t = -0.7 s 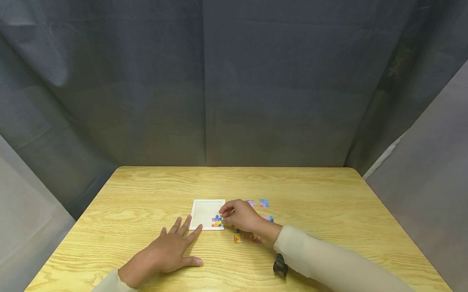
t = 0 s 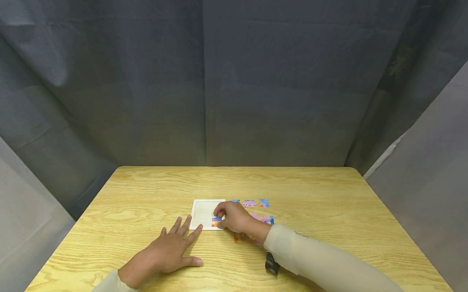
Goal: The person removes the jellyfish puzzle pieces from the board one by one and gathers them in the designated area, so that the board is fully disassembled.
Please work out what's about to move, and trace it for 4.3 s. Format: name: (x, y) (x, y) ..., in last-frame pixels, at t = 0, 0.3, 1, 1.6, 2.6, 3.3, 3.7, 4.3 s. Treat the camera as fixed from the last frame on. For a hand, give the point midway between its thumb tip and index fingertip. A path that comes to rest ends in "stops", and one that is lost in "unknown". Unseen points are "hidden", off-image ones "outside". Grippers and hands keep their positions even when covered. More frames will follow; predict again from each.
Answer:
blue and orange corner puzzle piece: (216, 221) (217, 221) (216, 219) (221, 219) (255, 224) (272, 232) (272, 236) hidden
right hand: (224, 220) (224, 220) (223, 217) (229, 213) (259, 216) (275, 225) (277, 229) unknown

